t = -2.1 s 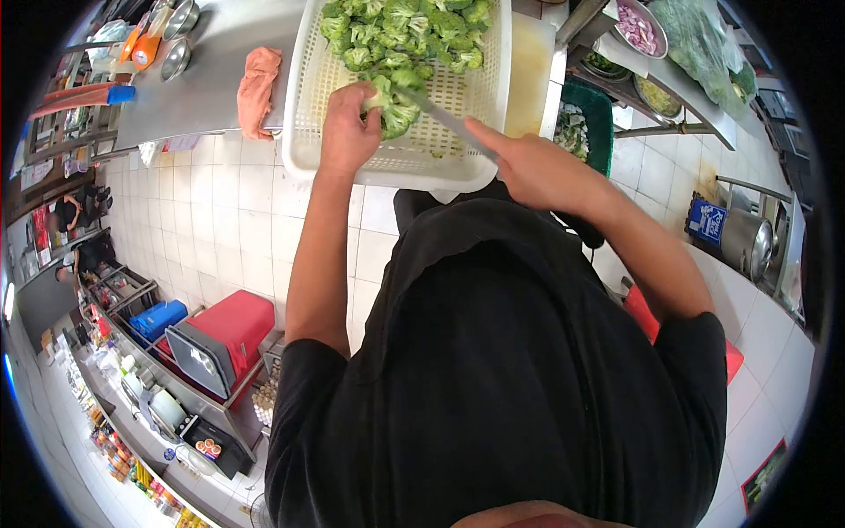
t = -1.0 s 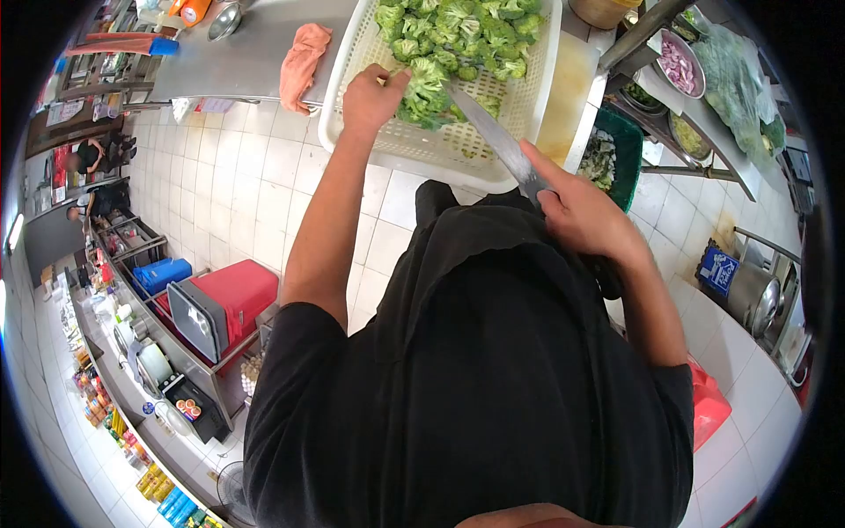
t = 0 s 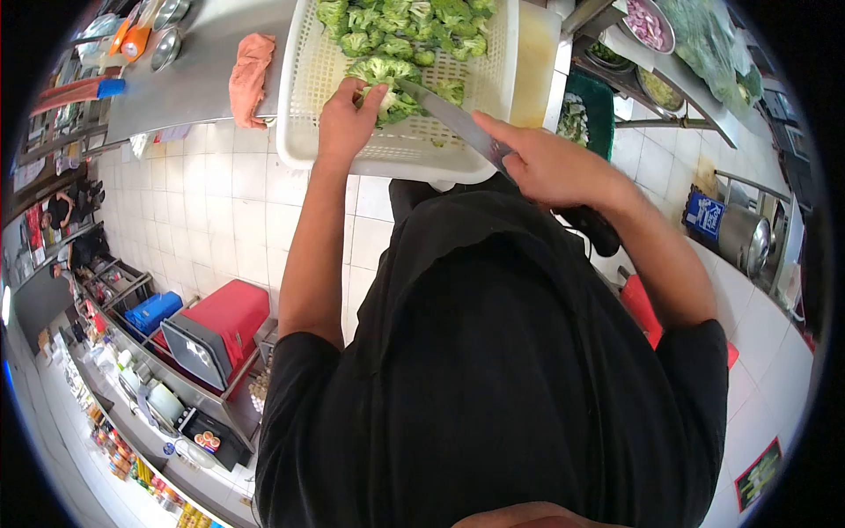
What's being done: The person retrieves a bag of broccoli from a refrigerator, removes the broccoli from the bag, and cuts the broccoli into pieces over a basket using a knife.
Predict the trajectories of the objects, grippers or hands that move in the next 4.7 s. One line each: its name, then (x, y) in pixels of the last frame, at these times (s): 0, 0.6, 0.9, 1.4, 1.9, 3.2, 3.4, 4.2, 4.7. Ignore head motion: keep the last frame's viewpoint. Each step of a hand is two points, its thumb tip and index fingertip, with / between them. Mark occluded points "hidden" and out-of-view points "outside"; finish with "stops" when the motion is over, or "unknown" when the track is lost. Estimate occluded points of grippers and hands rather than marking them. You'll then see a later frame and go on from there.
kitchen knife with black handle: (478, 139) (495, 120) (484, 118) (456, 116) (444, 110) (455, 120) (447, 109) (476, 136) (467, 130)
head of broccoli: (385, 87) (387, 88) (387, 93) (383, 93) (380, 89) (387, 97) (388, 95) (368, 79) (373, 74)
left hand: (383, 88)/(365, 90) (377, 87)/(360, 89) (371, 95)/(362, 93) (366, 93)/(359, 90) (360, 87)/(355, 86) (372, 101)/(369, 89) (370, 98)/(366, 86) (346, 70)/(335, 62) (343, 72)/(341, 65)
right hand: (514, 157)/(478, 114) (519, 131)/(486, 88) (531, 149)/(486, 101) (515, 167)/(467, 115) (496, 160)/(452, 109) (515, 164)/(461, 119) (502, 151)/(451, 108) (526, 168)/(486, 120) (499, 155)/(467, 110)

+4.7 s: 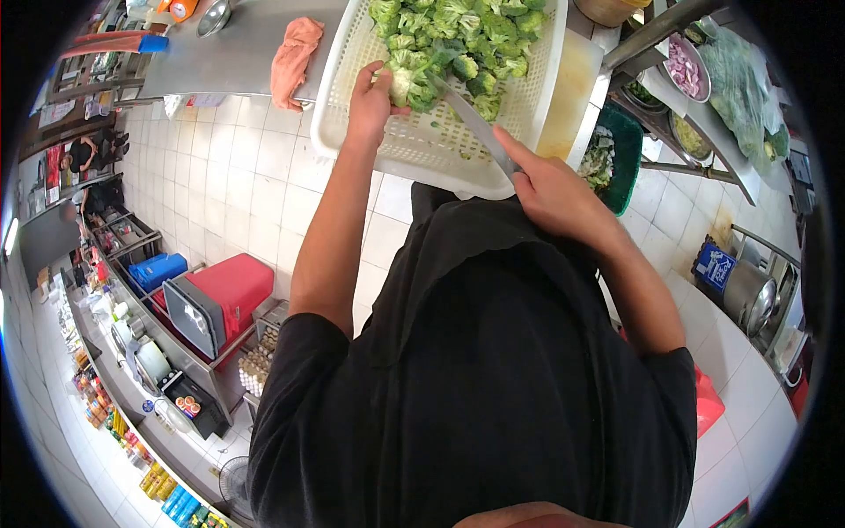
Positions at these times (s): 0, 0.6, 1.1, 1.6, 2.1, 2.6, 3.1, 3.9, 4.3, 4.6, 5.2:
kitchen knife with black handle: (496, 148) (474, 129) (496, 122) (496, 157) (472, 143) (453, 117) (455, 113) (467, 131) (446, 116) (442, 108) (488, 121)
head of broccoli: (415, 78) (413, 78) (413, 82) (398, 75) (390, 70) (392, 68) (404, 67) (389, 70) (392, 71) (392, 69) (404, 76)
left hand: (387, 72)/(386, 64) (387, 70)/(392, 63) (404, 78)/(387, 66) (366, 65)/(374, 69) (359, 68)/(373, 74) (366, 64)/(378, 78) (395, 68)/(391, 73) (362, 67)/(384, 72) (360, 67)/(383, 70) (360, 66)/(383, 69) (382, 70)/(392, 81)
right hand: (523, 177)/(499, 129) (495, 148)/(467, 101) (524, 153)/(496, 103) (539, 195)/(509, 141) (508, 173)/(476, 127) (495, 165)/(460, 113) (494, 155)/(460, 105) (504, 172)/(475, 121) (485, 169)/(456, 115) (480, 155)/(448, 104) (528, 172)/(497, 119)

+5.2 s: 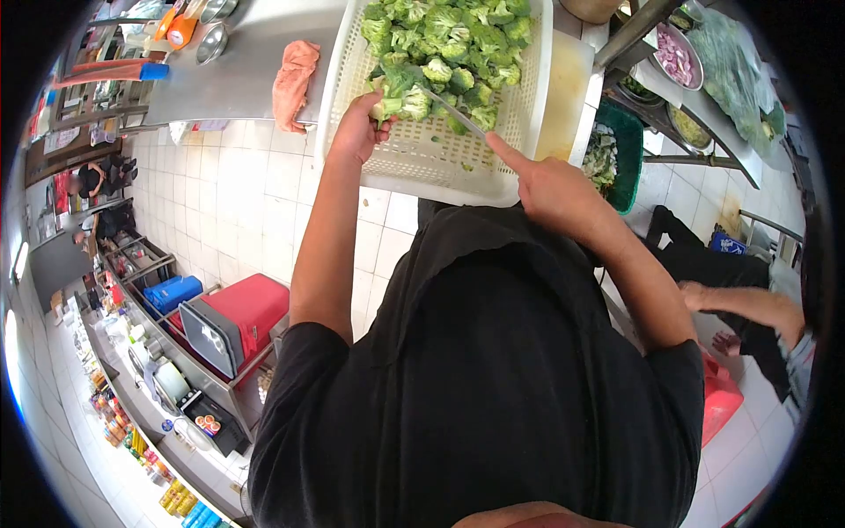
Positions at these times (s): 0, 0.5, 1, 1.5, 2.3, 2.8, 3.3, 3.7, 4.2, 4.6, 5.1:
kitchen knife with black handle: (483, 135) (464, 137) (449, 123) (490, 125) (444, 126) (470, 135) (532, 135) (523, 144) (451, 165) (439, 175) (446, 152)
left hand: (379, 90)/(389, 100) (391, 95)/(388, 98) (395, 96)/(388, 95) (383, 95)/(385, 99) (375, 90)/(389, 97) (374, 89)/(389, 100) (398, 108)/(373, 80) (391, 99)/(369, 79) (392, 97)/(370, 88) (382, 96)/(374, 104) (385, 98)/(375, 108)
right hand: (526, 181)/(492, 132) (514, 183)/(472, 135) (504, 168)/(457, 120) (515, 157)/(486, 109) (484, 170)/(448, 121) (491, 153)/(464, 106) (554, 163)/(544, 115) (548, 189)/(536, 136) (476, 223)/(468, 168) (468, 236)/(447, 180) (486, 208)/(453, 154)

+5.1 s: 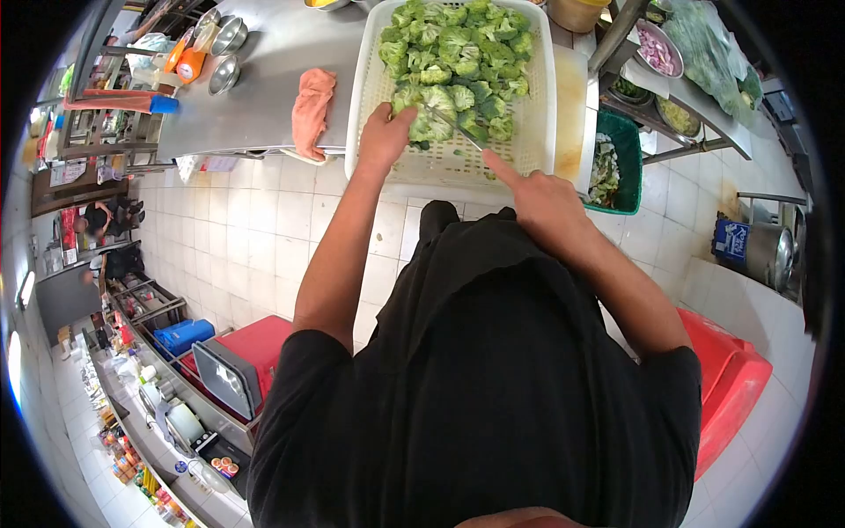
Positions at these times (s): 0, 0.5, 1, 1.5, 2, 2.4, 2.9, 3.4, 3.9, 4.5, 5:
kitchen knife with black handle: (482, 149) (535, 139) (534, 78) (484, 84) (480, 73) (448, 100) (449, 104) (470, 80) (491, 73) (489, 134) (398, 113)
head of broccoli: (426, 114) (416, 102) (452, 94) (461, 120) (452, 117) (443, 117) (453, 120) (442, 114) (441, 116) (429, 107) (426, 103)
left hand: (414, 110)/(403, 121) (381, 103)/(394, 114) (405, 104)/(435, 111) (420, 121)/(445, 132) (419, 125)/(435, 123) (408, 117)/(431, 122) (410, 118)/(443, 124) (404, 115)/(434, 118) (403, 122)/(431, 122) (380, 122)/(415, 117) (382, 126)/(415, 126)
right hand: (523, 199)/(489, 150) (563, 189)/(550, 136) (528, 114)/(524, 113) (486, 84)/(475, 105) (472, 82)/(472, 104) (491, 132)/(488, 98) (485, 126)/(493, 86) (501, 87)/(485, 135) (522, 86)/(453, 92) (477, 129)/(470, 87) (441, 149)/(468, 68)

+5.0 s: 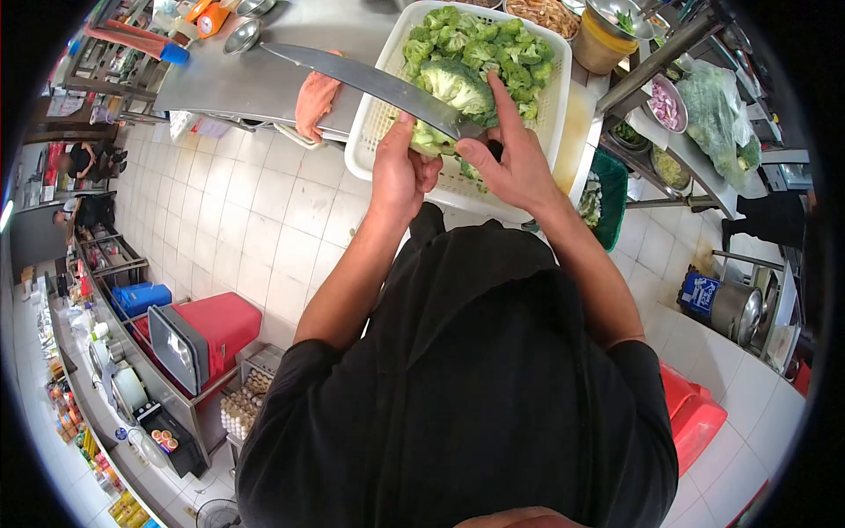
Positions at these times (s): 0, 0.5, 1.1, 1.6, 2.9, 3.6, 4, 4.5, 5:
kitchen knife with black handle: (422, 106) (430, 94) (436, 110) (430, 97) (478, 72) (477, 80) (483, 82) (503, 81) (521, 77)
left hand: (402, 115)/(432, 122) (405, 111)/(431, 121) (429, 122)/(441, 118) (426, 115)/(435, 113) (453, 141)/(450, 116) (452, 136)/(446, 118) (450, 136)/(447, 122) (455, 132)/(453, 118) (455, 130)/(454, 113)
right hand: (458, 148)/(496, 81) (456, 124)/(483, 86) (459, 141)/(491, 92) (448, 117)/(477, 94) (464, 105)/(487, 80) (453, 102)/(469, 83) (457, 100)/(472, 86) (472, 102)/(483, 86) (488, 89)/(490, 80)

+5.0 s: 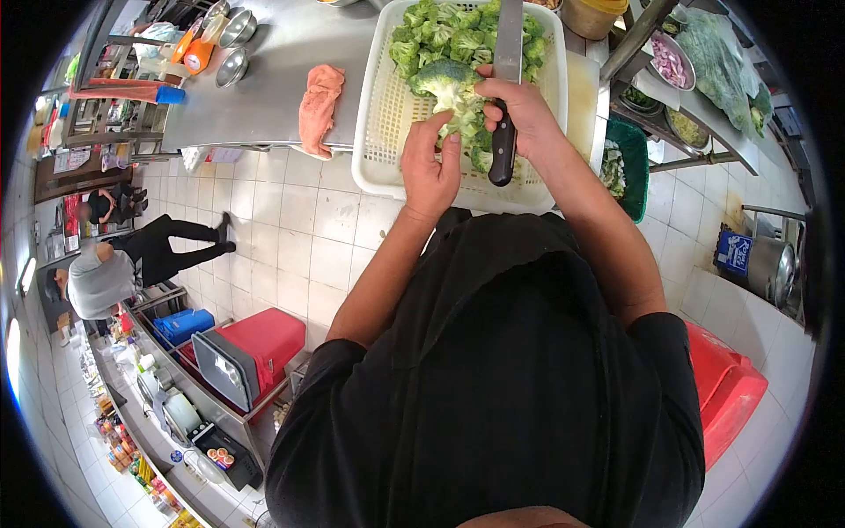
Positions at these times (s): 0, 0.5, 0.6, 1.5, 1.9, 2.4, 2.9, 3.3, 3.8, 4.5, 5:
kitchen knife with black handle: (508, 63) (508, 69) (509, 73) (509, 66) (470, 81) (432, 112) (419, 112) (397, 110) (464, 89) (410, 90) (400, 90)
head of broccoli: (454, 99) (454, 103) (458, 106) (443, 113) (447, 133) (438, 120) (428, 125) (416, 125) (408, 123) (436, 92) (455, 94)
left hand: (451, 133)/(447, 115) (449, 142)/(445, 123) (451, 146)/(449, 128) (398, 133)/(428, 117) (387, 138)/(426, 126) (393, 137)/(425, 124) (391, 140)/(418, 133) (386, 143)/(411, 137) (370, 139)/(396, 124) (374, 117)/(418, 91) (394, 114)/(441, 94)
right hand: (477, 84)/(478, 73) (486, 96)/(477, 77) (487, 102)/(478, 82) (504, 94)/(489, 86) (488, 109)/(479, 108) (458, 139)/(481, 93) (447, 137)/(462, 94) (432, 130)/(449, 96) (480, 85)/(466, 103) (453, 127)/(482, 56) (459, 127)/(497, 49)

